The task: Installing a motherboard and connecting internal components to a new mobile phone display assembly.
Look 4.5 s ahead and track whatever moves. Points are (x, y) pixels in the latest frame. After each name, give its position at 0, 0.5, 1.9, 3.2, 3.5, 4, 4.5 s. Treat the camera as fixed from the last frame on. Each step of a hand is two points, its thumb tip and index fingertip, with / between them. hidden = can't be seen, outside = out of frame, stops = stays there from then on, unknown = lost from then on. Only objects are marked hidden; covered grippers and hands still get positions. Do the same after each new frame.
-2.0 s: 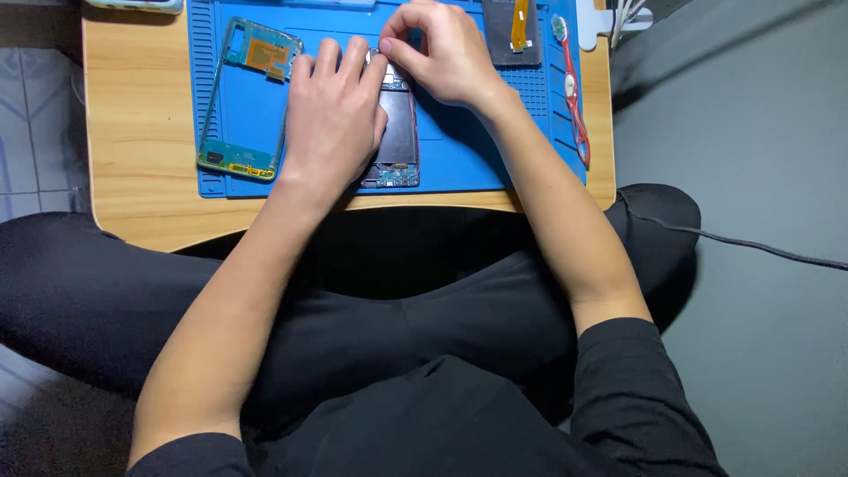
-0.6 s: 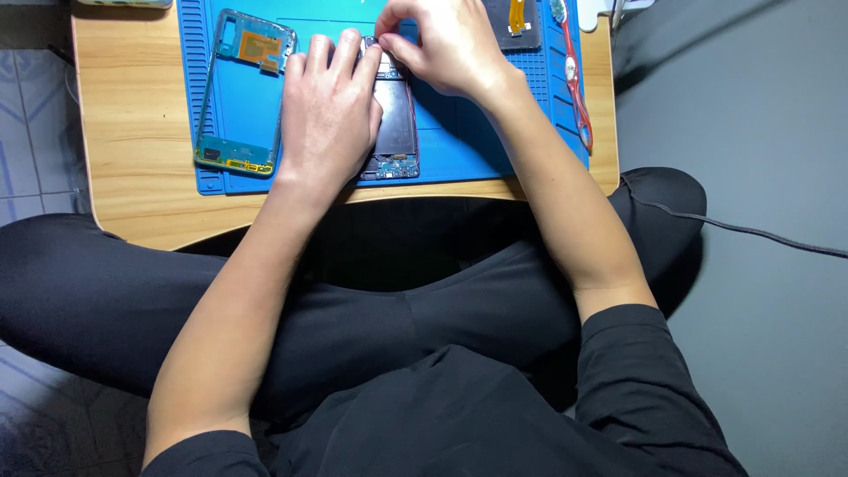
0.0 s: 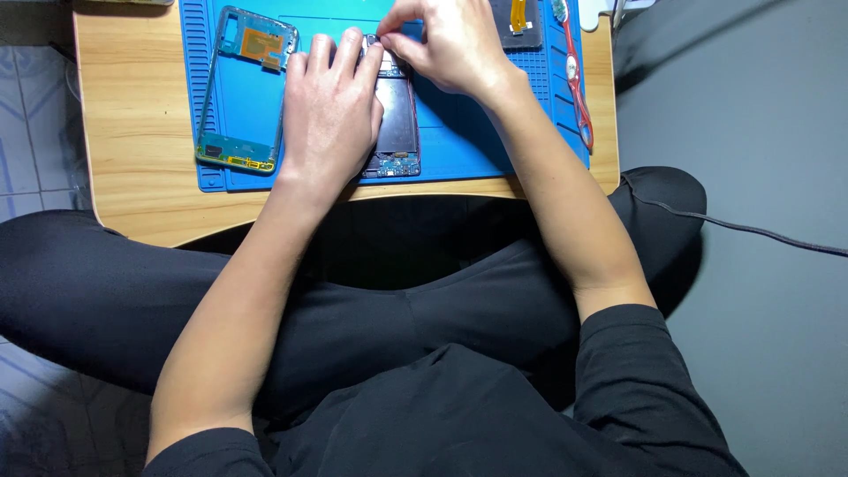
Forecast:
left hand: (366, 84)/(367, 38) (367, 82)/(366, 36) (367, 83)/(371, 40) (395, 100)/(404, 80) (394, 106)/(407, 88) (395, 103)/(409, 84) (390, 107)/(409, 79)
right hand: (385, 37)/(390, 30) (390, 36)/(390, 31) (399, 23)/(402, 20) (430, 133)/(433, 120) (418, 126)/(433, 129) (428, 127)/(433, 134) (435, 175)/(430, 160)

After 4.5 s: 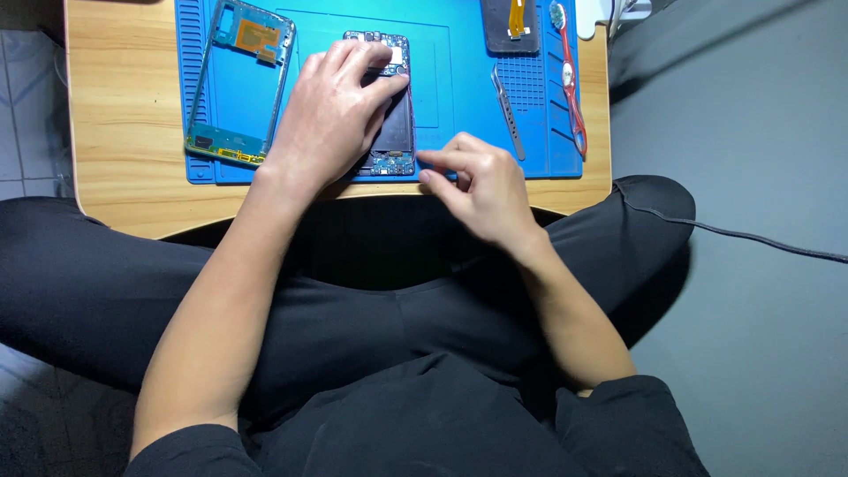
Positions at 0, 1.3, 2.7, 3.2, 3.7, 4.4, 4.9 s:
left hand: (380, 103)/(400, 75) (379, 129)/(407, 125) (383, 124)/(395, 98) (387, 118)/(396, 98) stops
right hand: (424, 173)/(419, 157) (411, 187)/(413, 155) (405, 188)/(413, 150) (404, 188)/(412, 152) (405, 188)/(411, 148) (394, 178)/(413, 122) (393, 165)/(412, 113)

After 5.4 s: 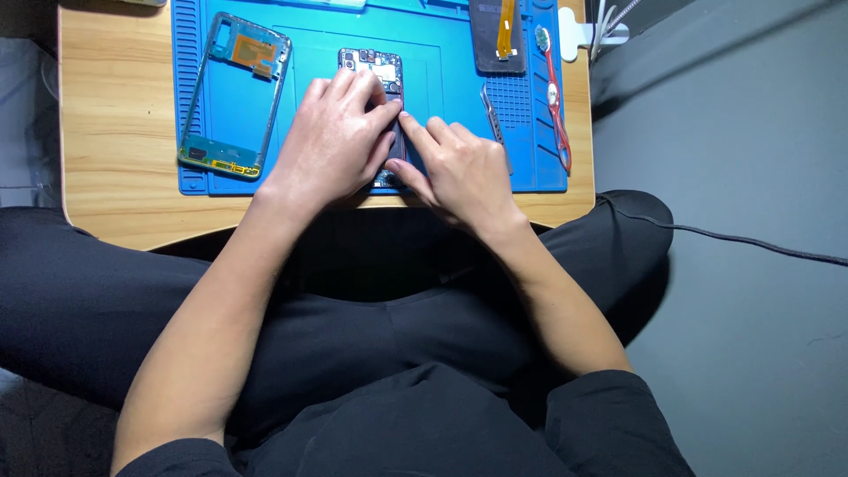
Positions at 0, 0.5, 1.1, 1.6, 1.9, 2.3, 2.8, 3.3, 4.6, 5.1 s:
curved metal tweezers: (494, 123) (494, 123) (494, 123) (494, 123) (494, 123) (496, 99) (497, 78) (449, 71) (443, 118) (465, 107)
left hand: (386, 128)/(391, 103) (384, 126)/(387, 106) (386, 127)/(392, 109) (389, 129)/(395, 117) (385, 143)/(398, 135) (371, 143)/(385, 136) (392, 175)/(391, 152) (386, 160)/(383, 146) (392, 164)/(404, 142) (391, 162)/(397, 141)
right hand: (390, 158)/(406, 108) (391, 144)/(405, 101) (396, 125)/(405, 77) (440, 115)/(422, 97) (429, 120)/(409, 100) (451, 104)/(451, 89) (488, 94)/(492, 82) (432, 124)/(430, 124) (423, 130)/(428, 131) (448, 119)/(446, 123)

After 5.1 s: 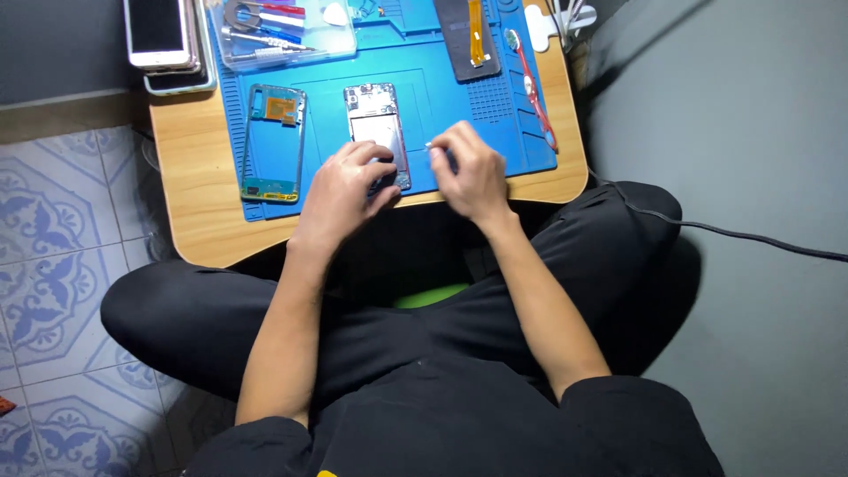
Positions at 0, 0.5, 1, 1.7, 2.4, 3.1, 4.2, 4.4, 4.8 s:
curved metal tweezers: (435, 147) (419, 143) (410, 134) (405, 149) stops
small component with orange flex cable: (380, 12) (380, 12) (380, 12) (380, 12) (375, 53) (369, 106) (367, 149) (361, 149) (373, 154)
left hand: (392, 190)/(395, 172) (367, 208)/(365, 187) (351, 193)/(348, 176) (353, 182)/(348, 162) (354, 181)/(353, 162) (348, 147)/(348, 135) (357, 155)/(356, 139) (350, 152)/(355, 138) (351, 156)/(354, 132)
right hand: (434, 150)/(433, 153) (435, 123)/(438, 124) (443, 121)/(450, 121) (371, 17)/(376, 14) (377, 21)/(380, 10) (357, 97)/(357, 94) (361, 150)/(355, 145) (361, 146)/(352, 137) (370, 143)/(359, 148)

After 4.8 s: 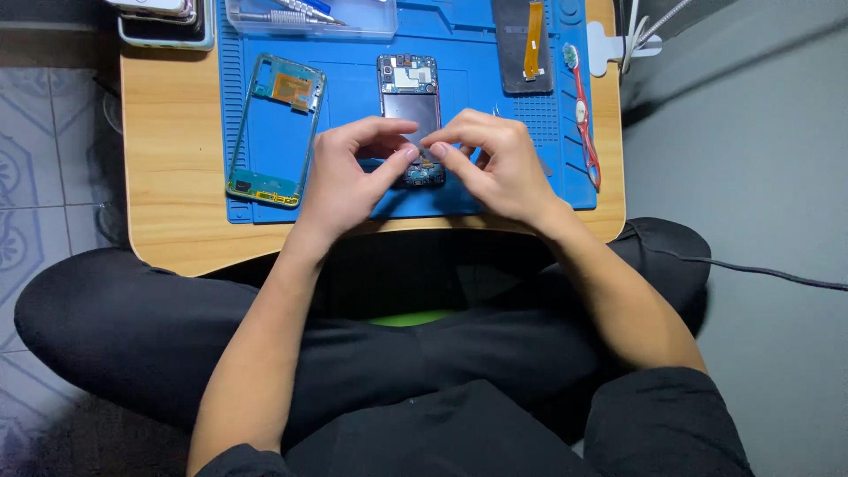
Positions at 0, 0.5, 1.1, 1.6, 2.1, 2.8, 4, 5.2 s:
small component with orange flex cable: (425, 154) (430, 161) (418, 163) (409, 163) (409, 164) (413, 163) (412, 171) (413, 162)
left hand: (410, 153)/(418, 126) (384, 141)/(399, 123) (390, 163)/(394, 157) (389, 163)/(395, 160) (388, 167)/(395, 166) (393, 168)/(398, 171) stops
right hand: (435, 141)/(422, 146) (437, 150)/(432, 150) (431, 155)/(426, 155) (425, 158)/(421, 158) (421, 158)/(418, 156) (422, 153)/(417, 151) (431, 171)/(420, 177) (428, 170)/(423, 172)

